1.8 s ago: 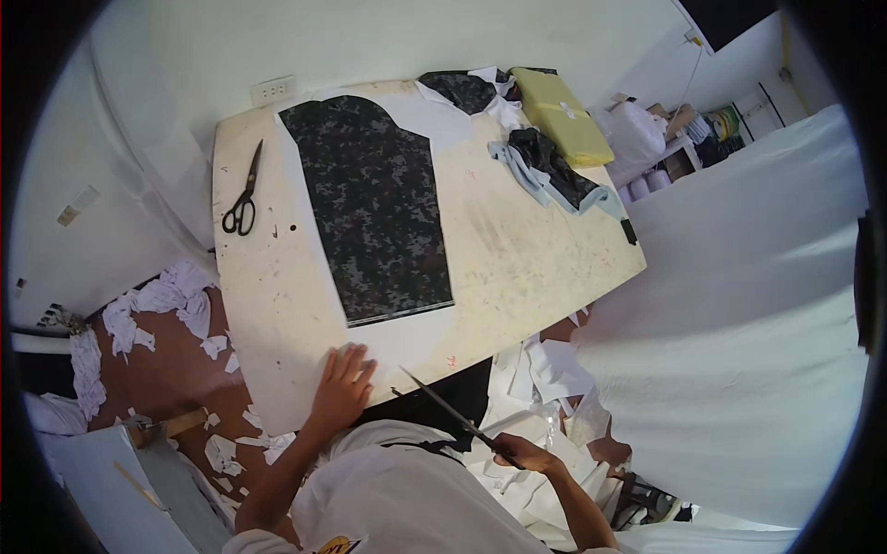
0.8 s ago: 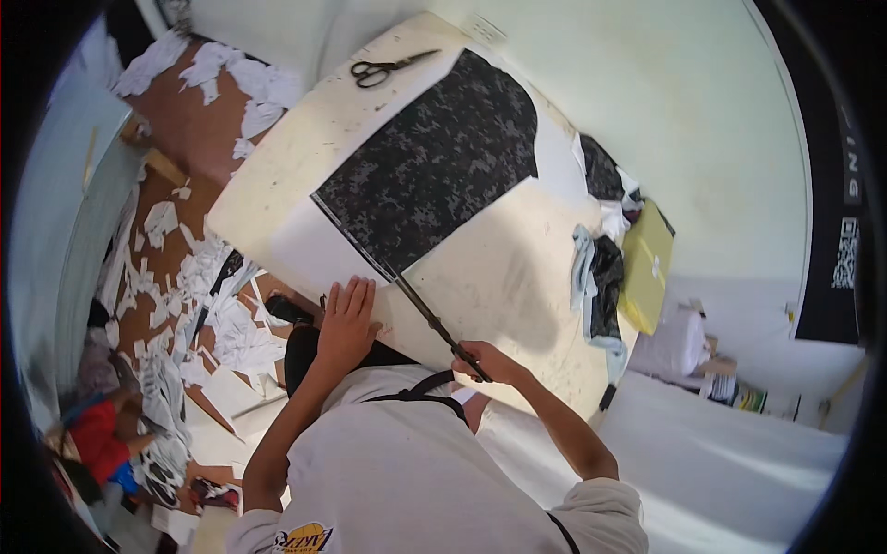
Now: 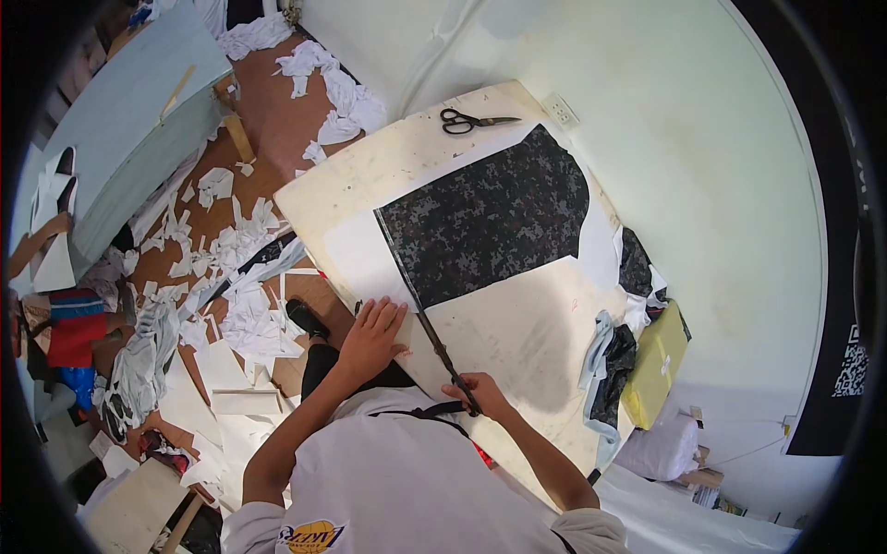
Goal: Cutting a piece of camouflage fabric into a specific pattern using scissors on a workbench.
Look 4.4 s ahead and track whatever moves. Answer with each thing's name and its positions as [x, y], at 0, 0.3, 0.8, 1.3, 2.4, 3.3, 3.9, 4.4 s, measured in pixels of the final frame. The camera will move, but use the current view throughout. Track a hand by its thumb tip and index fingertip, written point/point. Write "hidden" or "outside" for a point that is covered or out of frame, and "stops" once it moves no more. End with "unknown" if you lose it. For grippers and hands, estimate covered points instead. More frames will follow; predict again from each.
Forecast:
large black tailor shears: [439, 349] [439, 352] [434, 337] [427, 326] [396, 316] [303, 255] [309, 270] [313, 270]
white fabric offcut: hidden hidden hidden [362, 264] [280, 208] hidden hidden hidden
left hand: [404, 349]/[405, 307] [405, 350]/[404, 311] [407, 350]/[405, 312] [409, 352]/[405, 314] [263, 236]/[252, 214] [355, 210]/[384, 212] [350, 212]/[378, 211] [343, 214]/[367, 221]
right hand: [443, 388]/[460, 399] [440, 388]/[455, 399] [431, 364]/[446, 375] [419, 345]/[437, 360] [382, 343]/[402, 357] [261, 245]/[249, 265] [269, 262]/[254, 289] [276, 265]/[263, 288]

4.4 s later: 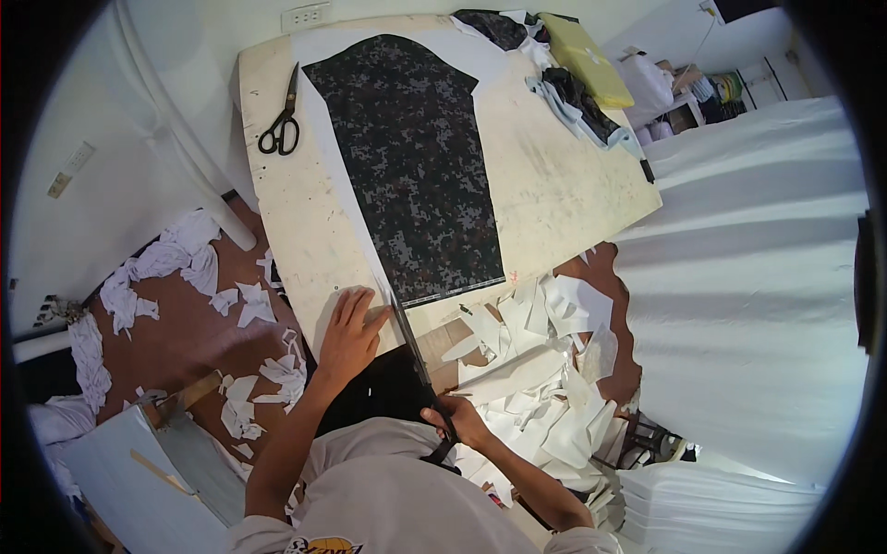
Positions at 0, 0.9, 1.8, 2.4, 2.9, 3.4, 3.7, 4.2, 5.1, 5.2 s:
large black tailor shears: [421, 371] [408, 330] [384, 272] [370, 231] [359, 205] [353, 192] [347, 179] [358, 172] [428, 160] [442, 141]
left hand: [371, 331]/[387, 309] [376, 331]/[386, 314] [375, 331]/[385, 317] [374, 330]/[382, 321] [374, 331]/[385, 316] [361, 304]/[372, 286] [361, 304]/[372, 289] [365, 307]/[371, 292] [491, 252]/[483, 219] [482, 252]/[470, 218]
right hand: [418, 410]/[430, 421] [397, 345]/[419, 368] [366, 272]/[388, 300] [347, 228]/[375, 258] [337, 207]/[365, 238] [334, 194]/[360, 224] [329, 180]/[357, 209] [342, 175]/[363, 198] [478, 209]/[461, 198] [499, 195]/[489, 206]

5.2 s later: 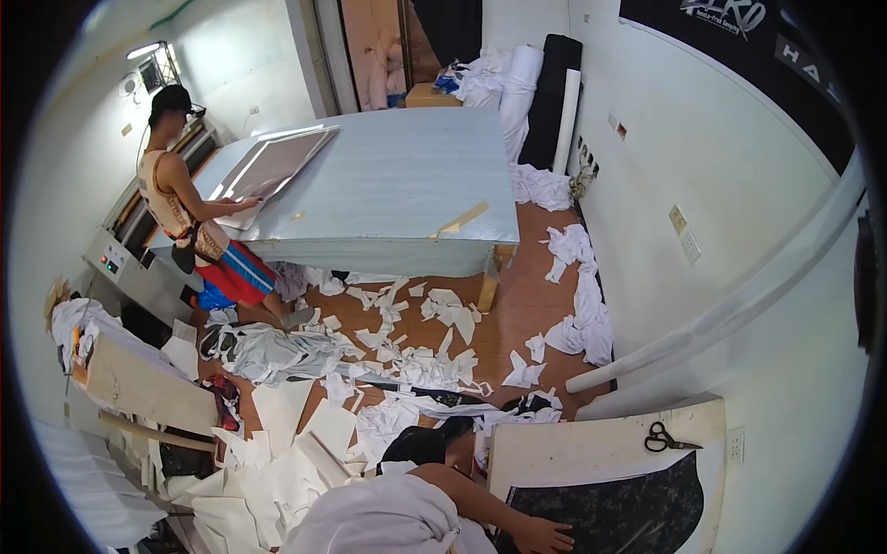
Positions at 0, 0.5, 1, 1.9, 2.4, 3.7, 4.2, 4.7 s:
large black tailor shears: [635, 542] hidden hidden [515, 441] [425, 280] [379, 186] [381, 185] hidden
camouflage fabric piece: [613, 515] [613, 517] [609, 541] outside stops
left hand: outside outside/[565, 553] outside [309, 329]/[313, 332] [279, 291]/[279, 291] [260, 250]/[262, 264] [258, 249]/[256, 264] [259, 246]/[257, 259]
right hand: outside outside outside [502, 436]/[511, 432] [413, 287]/[415, 294] [370, 199]/[384, 194] [372, 201]/[385, 194] unknown

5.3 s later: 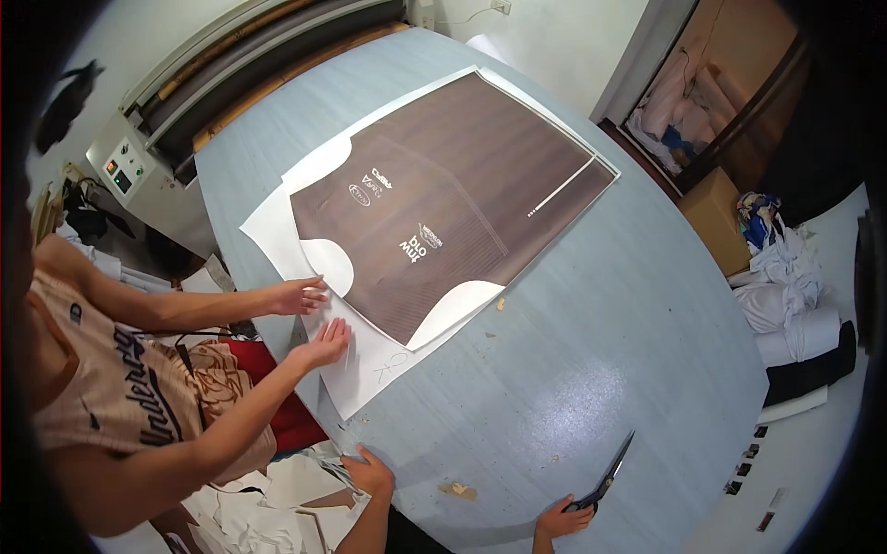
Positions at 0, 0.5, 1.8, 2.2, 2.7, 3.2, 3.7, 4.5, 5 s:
large black tailor shears: hidden hidden [603, 488] outside hidden hidden hidden hidden hidden
left hand: [358, 445]/[352, 459] [356, 456]/[348, 466] [352, 446]/[338, 459] [418, 460]/[417, 437] outside unknown

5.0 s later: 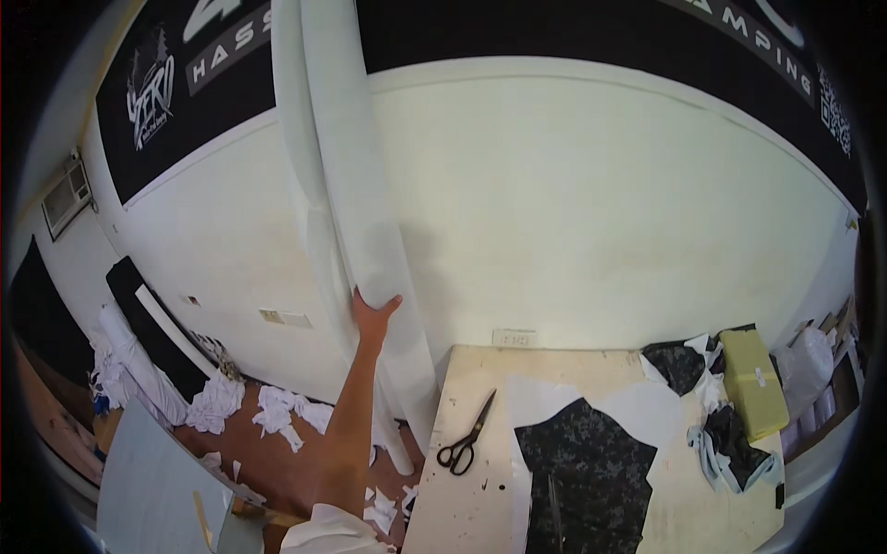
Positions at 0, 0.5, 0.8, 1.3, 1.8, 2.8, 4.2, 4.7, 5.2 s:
large black tailor shears: [557, 524] hidden hidden hidden outside [542, 512] [528, 473] [611, 545] [679, 527]
camouflage fabric piece: [586, 485] [586, 485] [586, 485] [586, 485] [586, 485] [586, 485] [586, 485] [579, 515] [641, 545]
left hand: [398, 298]/[372, 282] [403, 296]/[373, 284] [402, 296]/[373, 284] [402, 322]/[361, 305] [498, 541]/[495, 516] [517, 517]/[514, 492] [516, 520]/[514, 499] outside/[553, 536] [586, 538]/[595, 510]
right hand: outside outside outside outside outside [532, 521]/[544, 535] [518, 481]/[533, 495] outside outside

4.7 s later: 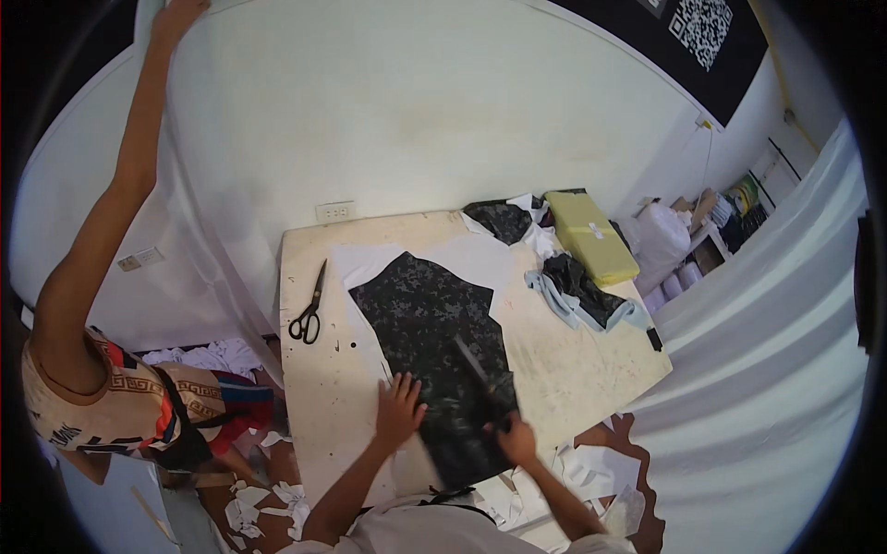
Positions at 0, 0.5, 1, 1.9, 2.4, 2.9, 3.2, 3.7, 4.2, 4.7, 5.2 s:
large black tailor shears: [485, 388] [546, 361] [477, 524] [453, 482] [458, 493] [458, 477] [460, 461] [454, 450] [440, 453] [420, 446] [397, 435]
camouflage fabric piece: [441, 363] [517, 384] [489, 372] [483, 372] [483, 372] [483, 372] [483, 372] [483, 372] [480, 375] [476, 375] [468, 374]
left hand: [428, 409]/[423, 386] [455, 382]/[452, 353] [422, 430]/[428, 397] [423, 477]/[424, 448] [424, 476]/[422, 451] [425, 475]/[420, 453] [426, 475]/[421, 454] [425, 476]/[421, 457] [420, 477]/[420, 459] [400, 479]/[399, 457] [385, 488]/[387, 469]
right hand: [491, 423]/[508, 414] [536, 404]/[548, 400] [486, 550]/outside [450, 510]/[456, 518] [455, 517]/[466, 525] [454, 499]/[467, 507] [461, 484]/[476, 489] [455, 472]/[475, 478] [435, 466]/[453, 478] [411, 455]/[424, 474] [386, 444]/[396, 467]

